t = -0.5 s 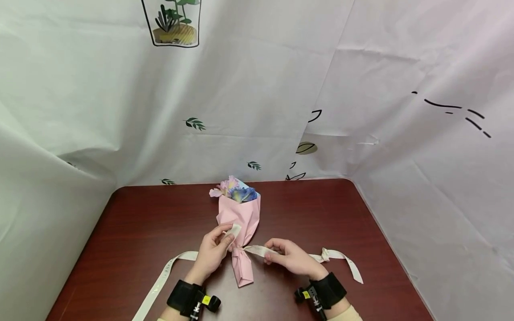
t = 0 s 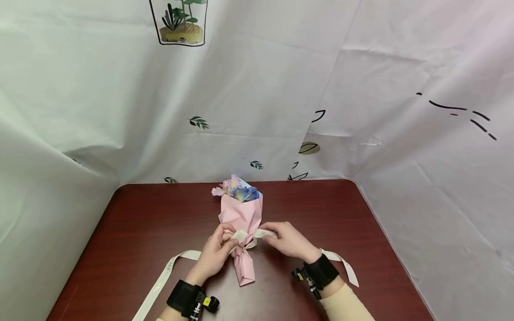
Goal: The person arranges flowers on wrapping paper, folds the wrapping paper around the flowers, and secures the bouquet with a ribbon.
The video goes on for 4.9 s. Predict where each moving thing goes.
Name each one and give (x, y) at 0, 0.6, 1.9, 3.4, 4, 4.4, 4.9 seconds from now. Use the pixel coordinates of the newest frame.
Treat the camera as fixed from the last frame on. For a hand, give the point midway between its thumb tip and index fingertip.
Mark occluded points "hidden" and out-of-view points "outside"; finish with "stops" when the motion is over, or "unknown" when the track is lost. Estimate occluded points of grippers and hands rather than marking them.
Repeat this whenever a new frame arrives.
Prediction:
left hand: (237, 240) (240, 248) (234, 240) (246, 231) (245, 220) (249, 233) (233, 214)
right hand: (260, 238) (227, 222) (244, 239) (252, 228) (254, 226) stops

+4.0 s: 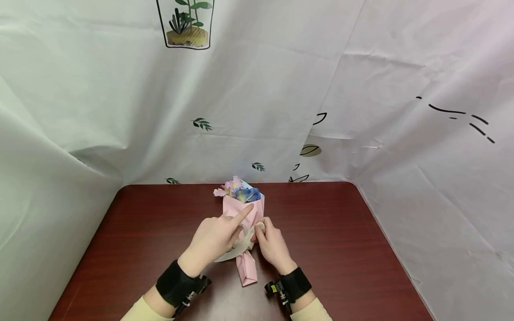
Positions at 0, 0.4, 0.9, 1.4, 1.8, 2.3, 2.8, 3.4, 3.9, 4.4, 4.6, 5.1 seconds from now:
left hand: (247, 220) (252, 233) (237, 214) (253, 232) (244, 232) stops
right hand: (256, 227) (257, 225) (258, 225) (256, 223) (253, 225) (249, 237) (259, 254) (282, 253) (261, 257) (260, 255) (259, 251) (250, 246)

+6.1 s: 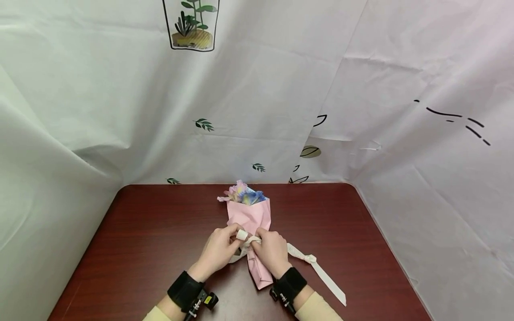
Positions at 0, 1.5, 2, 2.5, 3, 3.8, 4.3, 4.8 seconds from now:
left hand: (244, 241) (250, 246) (248, 233) (247, 246) (240, 240) (224, 244) stops
right hand: (256, 244) (247, 244) (257, 241) (259, 237) (268, 233) (281, 232) (274, 237) (273, 253)

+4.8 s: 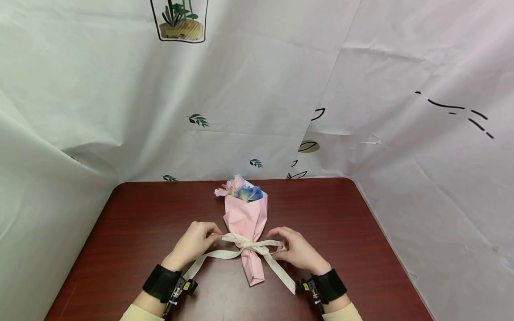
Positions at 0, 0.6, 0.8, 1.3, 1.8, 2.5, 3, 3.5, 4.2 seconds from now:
left hand: (221, 240) (218, 240) (217, 241) (213, 242) (209, 249) (202, 252) (201, 247) (216, 215) unknown
right hand: (270, 251) (289, 231) (294, 230) (293, 235) (295, 235) (300, 237) (299, 234) (278, 207) unknown

